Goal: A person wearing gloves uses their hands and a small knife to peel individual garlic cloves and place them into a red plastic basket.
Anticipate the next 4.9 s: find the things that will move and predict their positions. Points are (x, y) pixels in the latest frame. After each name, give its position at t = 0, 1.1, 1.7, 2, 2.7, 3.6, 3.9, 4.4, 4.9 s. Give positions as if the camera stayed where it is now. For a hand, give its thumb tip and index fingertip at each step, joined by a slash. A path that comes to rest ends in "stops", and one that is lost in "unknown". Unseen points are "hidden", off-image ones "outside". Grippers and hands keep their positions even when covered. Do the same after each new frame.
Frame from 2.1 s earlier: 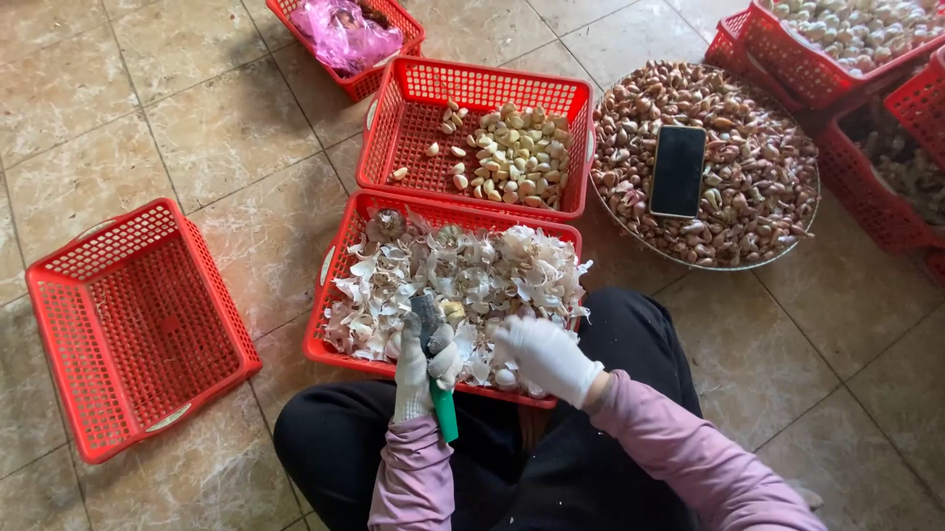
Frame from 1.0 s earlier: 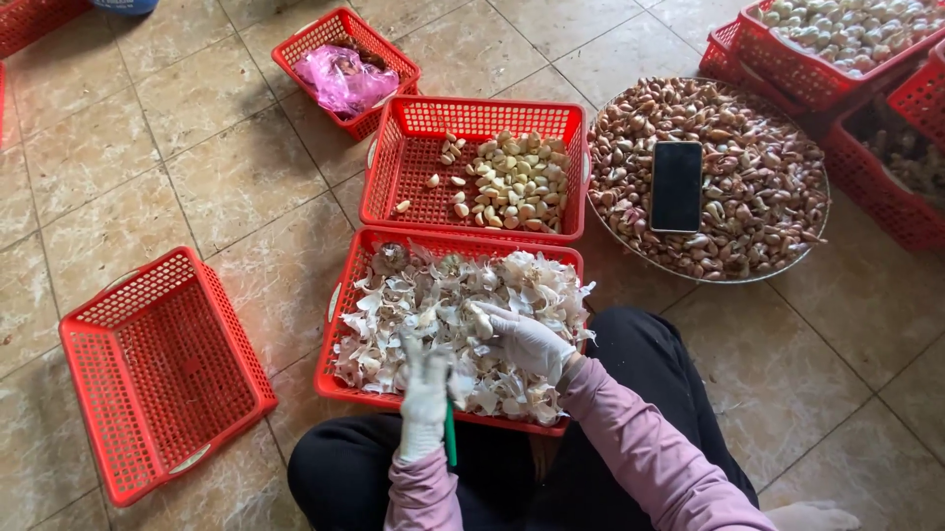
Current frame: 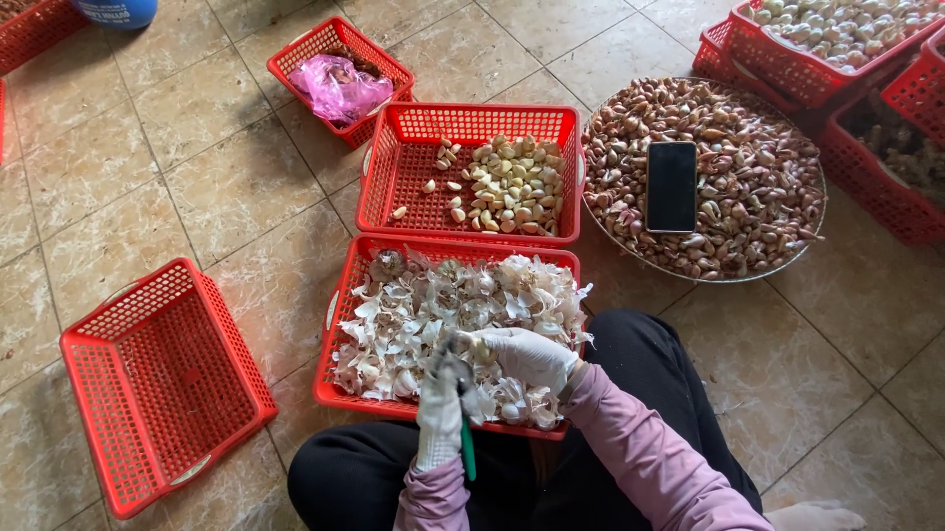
small green-handled knife: (462, 413) (475, 419) (466, 412) (472, 408) (474, 408) (486, 413) (471, 411) (446, 403) (426, 403)
garlic clove: (467, 341) (479, 332) (473, 330) (477, 329) (480, 335) (488, 326) (477, 331) (512, 227) hidden
left hand: (451, 363)/(457, 335) (474, 367)/(472, 334) (452, 363)/(464, 343) (484, 381)/(473, 358) (486, 368)/(476, 336) (504, 370)/(500, 343) (471, 361)/(458, 328) (437, 347)/(453, 357) (385, 354)/(413, 375)
right hand: (476, 337)/(464, 339) (500, 352)/(466, 315) (482, 337)/(465, 320) (485, 335)/(472, 321) (480, 340)/(465, 328) (494, 315)/(488, 307) (473, 338)/(469, 312) (521, 253)/(508, 234) (465, 389)/(462, 385)

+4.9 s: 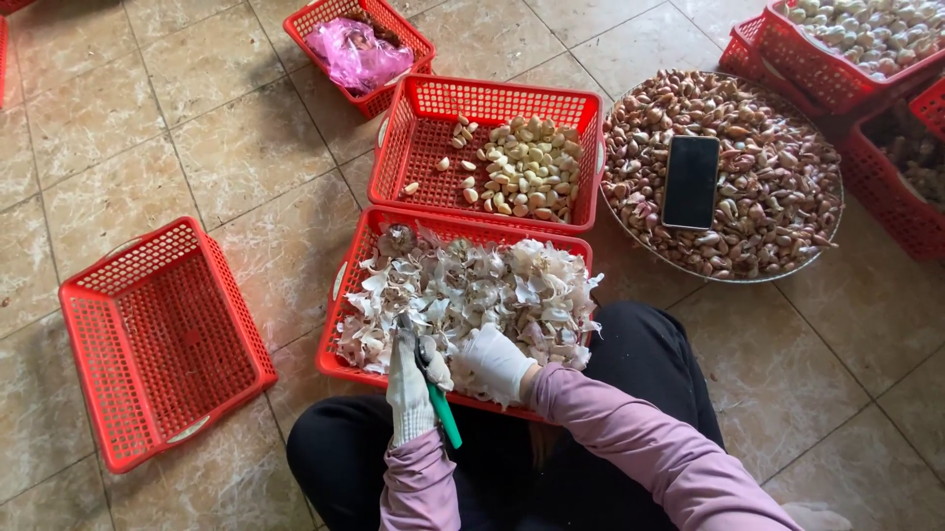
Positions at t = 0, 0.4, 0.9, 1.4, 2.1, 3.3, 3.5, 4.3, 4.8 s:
small green-handled knife: (431, 383) (466, 407) (471, 412) (476, 404) (490, 383) (482, 406) (489, 384) (485, 398) (492, 380)
garlic clove: hidden (474, 317) (492, 329) (494, 326) (489, 319) (496, 318) (484, 316) (496, 324) (494, 321)
left hand: (394, 333)/(420, 355) (463, 355)/(466, 335) (479, 359)/(486, 326) (479, 350)/(478, 328) (509, 360)/(494, 341) (491, 356)/(483, 314) (508, 360)/(499, 325) (502, 361)/(497, 328) (511, 360)/(498, 331)
right hand: (471, 372)/(469, 369) (485, 334)/(478, 327) (500, 328)/(488, 326) (492, 328)/(484, 320) (504, 322)/(492, 322) (503, 317)/(488, 304) (502, 322)/(486, 311) stops

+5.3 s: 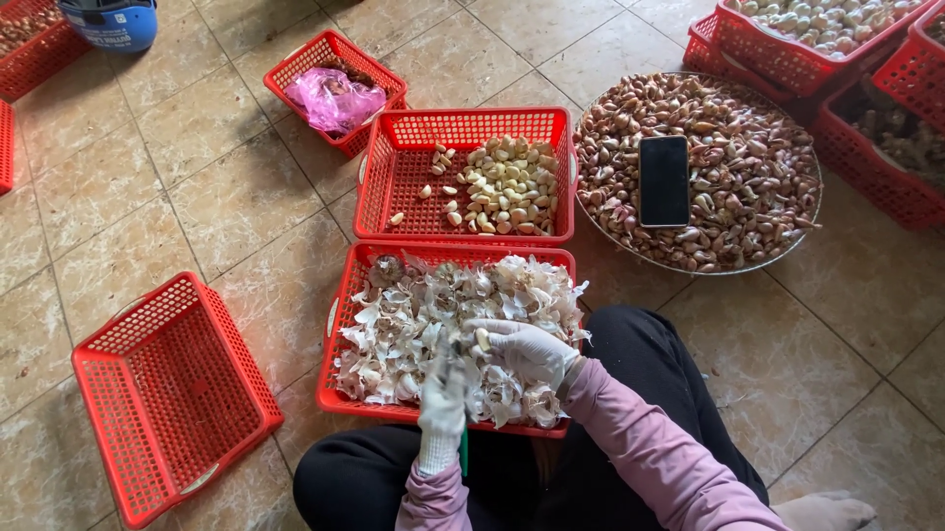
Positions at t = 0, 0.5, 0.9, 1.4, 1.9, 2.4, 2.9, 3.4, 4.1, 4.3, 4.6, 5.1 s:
small green-handled knife: (462, 410) (475, 391) (472, 390) (469, 414) (460, 410) (440, 400) (459, 422) (469, 420) (461, 421) (466, 419) (472, 421) (472, 395)
garlic clove: (481, 339) (481, 335) (481, 337) (478, 342) (481, 311) hidden hidden hidden hidden hidden hidden hidden
cluster of garlic cloves: hidden hidden hidden hidden hidden hidden (476, 335) (475, 342) (496, 355) (481, 355) (487, 351) (490, 359)
left hand: (457, 358)/(443, 326) (491, 367)/(475, 340) (488, 368)/(475, 340) (465, 366)/(468, 340) (438, 358)/(455, 365) (425, 347)/(436, 361) (452, 366)/(451, 349) (470, 380)/(468, 352) (428, 356)/(450, 377) (446, 359)/(471, 371) (473, 376)/(476, 353) (481, 363)/(466, 342)
right hand: (483, 335)/(467, 323) (489, 335)/(475, 327) (488, 338)/(471, 331) (478, 342)/(475, 336) (486, 314)/(480, 303) (478, 339)/(472, 336) (476, 362)/(476, 320) (487, 344)/(463, 323) (484, 334)/(478, 323) (468, 369)/(467, 348) (486, 334)/(478, 339) (485, 345)/(471, 342)

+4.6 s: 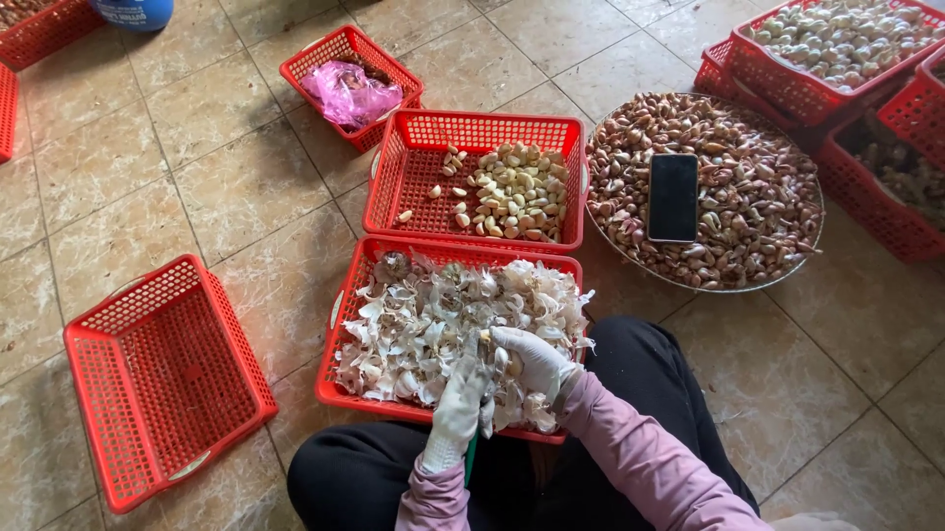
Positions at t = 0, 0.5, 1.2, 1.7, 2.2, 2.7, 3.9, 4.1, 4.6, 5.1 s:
small green-handled knife: (474, 417) (476, 392) (453, 414) (486, 395) (478, 398) (475, 404) (453, 410) (465, 407) (468, 406) (470, 419)
cluster of garlic cloves: (493, 350) (496, 358) (486, 355) (503, 355) (503, 360) (507, 361) (497, 355) (505, 347) (496, 311) (482, 343)
left hand: (479, 374)/(481, 351) (488, 361)/(473, 339) (438, 367)/(452, 340) (500, 369)/(473, 344) (464, 361)/(492, 362) (491, 371)/(490, 346) (435, 364)/(441, 358) (457, 360)/(457, 346) (465, 369)/(452, 329) (471, 372)/(476, 356)
right hand: (494, 333)/(485, 338) (492, 344)/(478, 339) (492, 355)/(474, 342) (496, 338)/(489, 343) (492, 339)/(491, 344) (495, 336)/(487, 342) (494, 344)/(480, 331) (502, 329)/(497, 320) (510, 294)/(491, 285) (493, 337)/(471, 316)

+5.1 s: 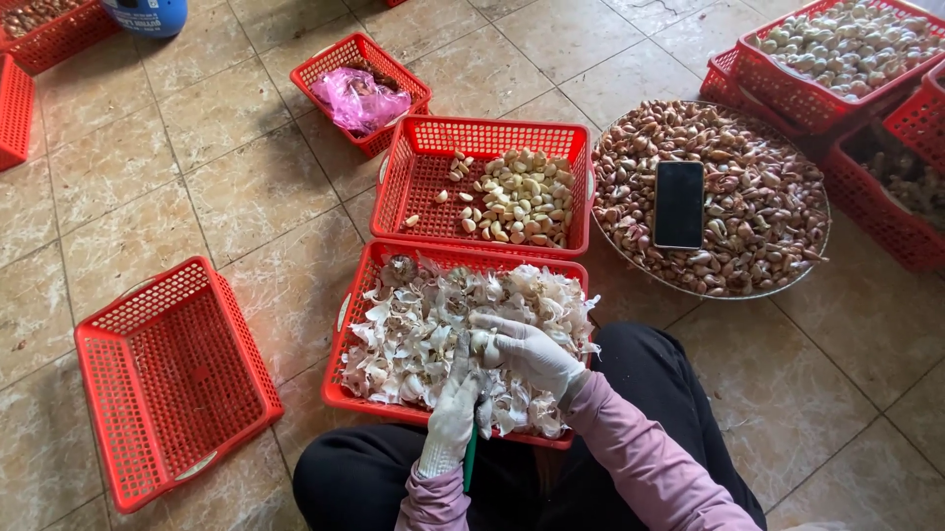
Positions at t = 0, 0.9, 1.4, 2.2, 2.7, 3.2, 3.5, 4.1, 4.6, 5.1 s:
small green-handled knife: (472, 423) (469, 405) (470, 421) (460, 413) (463, 415) (484, 414) (477, 426) (442, 411) (478, 403) (447, 409)
cluster of garlic cloves: (486, 347) (493, 352) (499, 352) (500, 360) (501, 369) (504, 358) (497, 352) (494, 358) (503, 364) (494, 367)
left hand: (474, 376)/(479, 360) (440, 363)/(463, 376) (464, 364)/(481, 386) (441, 366)/(450, 357) (459, 371)/(443, 335) (494, 382)/(493, 352) (487, 378)/(487, 352) (423, 375)/(435, 372) (480, 376)/(487, 368) (436, 359)/(430, 338)
right hand: (497, 341)/(475, 320) (500, 347)/(502, 333) (493, 334)/(489, 336) (497, 350)/(481, 345) (502, 361)/(471, 352) (497, 348)/(492, 345) (495, 350)/(484, 347) (495, 367)/(484, 352) (492, 344)/(483, 343) (485, 365)/(468, 347)

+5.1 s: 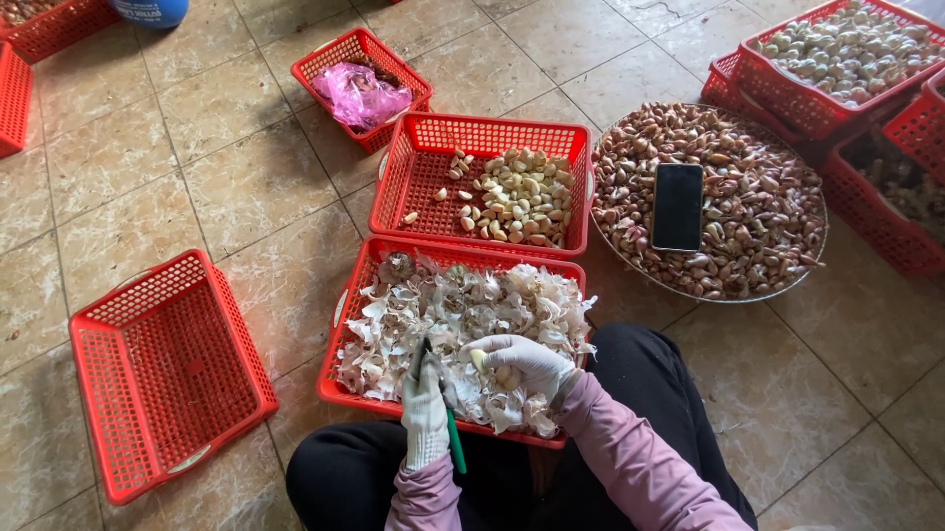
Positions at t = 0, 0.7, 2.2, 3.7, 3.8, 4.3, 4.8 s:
small green-handled knife: (444, 407) (452, 408) (471, 422) (460, 414) (460, 416) (467, 416) (474, 421)
cluster of garlic cloves: (492, 366) (495, 364) (493, 350) (524, 288) (517, 302) (492, 332) (488, 342)
left hand: (433, 357)/(428, 336) (453, 368)/(439, 338) (480, 376)/(485, 369) (450, 368)/(453, 346) (453, 368)/(453, 343) (460, 369)/(466, 346) (487, 379)/(472, 337)
right hand: (482, 363)/(466, 345) (488, 357)/(474, 346) (494, 345)/(481, 332) (537, 264)/(522, 258) (532, 278)/(512, 273) (496, 337)/(479, 310) (492, 360)/(471, 324)

